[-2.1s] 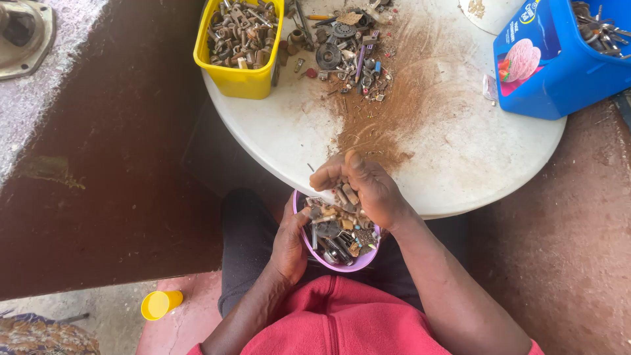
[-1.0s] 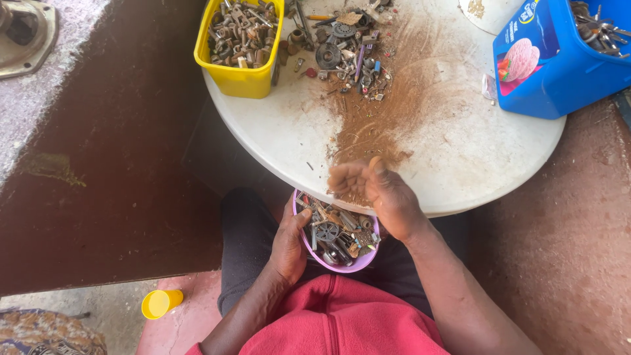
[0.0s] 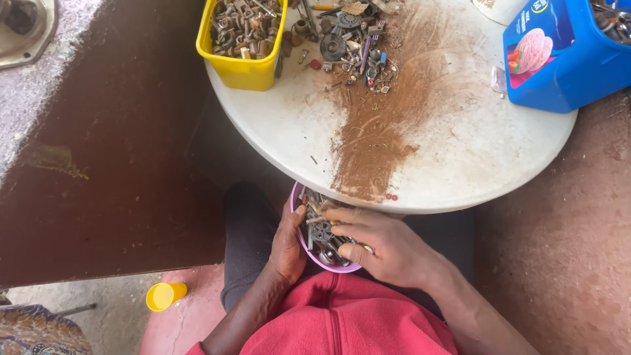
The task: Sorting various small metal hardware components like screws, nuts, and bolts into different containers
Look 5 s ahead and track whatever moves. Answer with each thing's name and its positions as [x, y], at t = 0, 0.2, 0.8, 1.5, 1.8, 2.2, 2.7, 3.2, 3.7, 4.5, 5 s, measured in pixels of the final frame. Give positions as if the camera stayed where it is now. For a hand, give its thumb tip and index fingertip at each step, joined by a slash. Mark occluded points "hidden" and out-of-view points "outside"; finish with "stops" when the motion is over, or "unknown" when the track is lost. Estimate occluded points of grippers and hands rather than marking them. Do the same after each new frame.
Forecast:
purple plastic bowl: [330, 231] [331, 234] [327, 228] [331, 227] [334, 227] [334, 222] [337, 224] [339, 227] [339, 226] [340, 227] [344, 228]
pile of mixed scrap hardware: [355, 46] [355, 46] [355, 46] [355, 46] [355, 46] [357, 43] [376, 78] [395, 91] [395, 91] [395, 91] [381, 113]
right hand: [337, 248]/[327, 229] [342, 235]/[331, 211] [323, 259]/[315, 223] [366, 199]/[362, 196] [372, 83]/[370, 68] [306, 40]/[313, 13] [352, 75]/[353, 67] [414, 61]/[403, 47] [417, 40]/[404, 32] [439, 61]/[408, 62] [422, 82]/[389, 80]

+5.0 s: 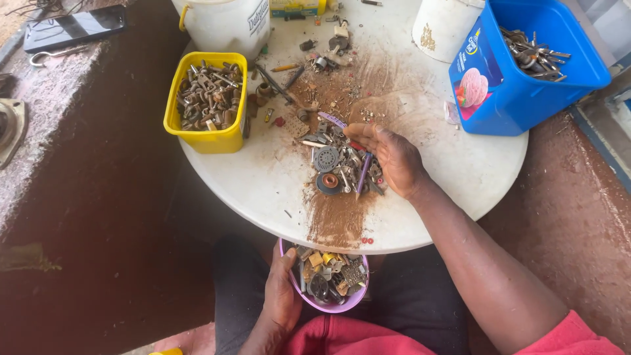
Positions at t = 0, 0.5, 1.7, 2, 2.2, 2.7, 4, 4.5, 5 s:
pile of mixed scrap hardware: [343, 164] [335, 180] [321, 188] [319, 178] [319, 178] [320, 180] [323, 214] [324, 218] [322, 222]
right hand: [378, 129]/[350, 130] [373, 159]/[347, 156] [367, 226]/[344, 208] [381, 216]/[359, 198] [392, 182]/[373, 168] [353, 109]/[322, 130] [302, 229]/[301, 230] [302, 233]/[302, 233] [301, 237]/[303, 237]

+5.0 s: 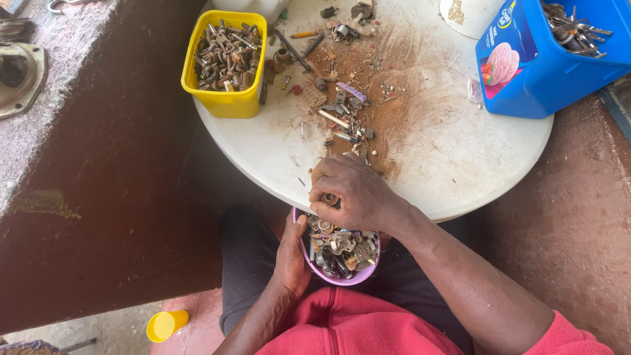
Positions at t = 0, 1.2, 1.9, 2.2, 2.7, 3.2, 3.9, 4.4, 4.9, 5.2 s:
pile of mixed scrap hardware: [335, 189] [336, 206] [334, 230] [333, 235] [343, 124] stops
right hand: [314, 202]/[316, 202] [309, 217]/[316, 215] [302, 244]/[307, 243] [307, 249]/[302, 245] [347, 235]/[346, 209] [330, 245]/[323, 233] [333, 238]/[325, 233] [315, 225]/[327, 170] [345, 168]/[334, 165] [383, 137]/[355, 138]

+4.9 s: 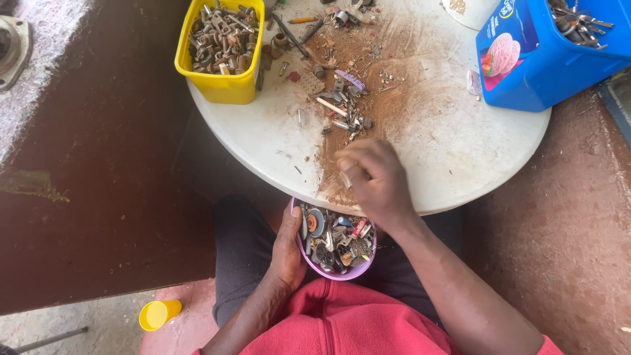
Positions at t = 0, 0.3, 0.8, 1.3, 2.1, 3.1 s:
pile of mixed scrap hardware: [345, 110] [345, 110] [348, 169] [341, 191] [344, 108] [344, 108]
left hand: [302, 208]/[305, 189] [302, 209]/[305, 190] [301, 207]/[303, 186] [295, 207]/[295, 187] [296, 206]/[294, 187] [291, 215]/[301, 194]
right hand: [345, 159]/[334, 156] [384, 127]/[355, 129] [353, 118]/[319, 136] [344, 140]/[312, 164] [387, 168]/[347, 179] [325, 273]/[320, 235]

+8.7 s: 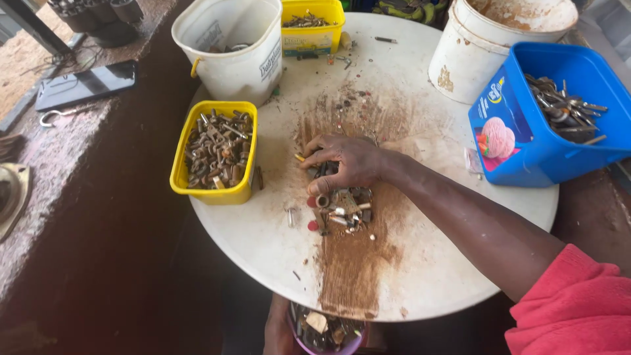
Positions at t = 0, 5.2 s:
pile of mixed scrap hardware: [340, 195] [352, 210]
right hand: [311, 192]/[302, 170] [341, 176]/[324, 174]

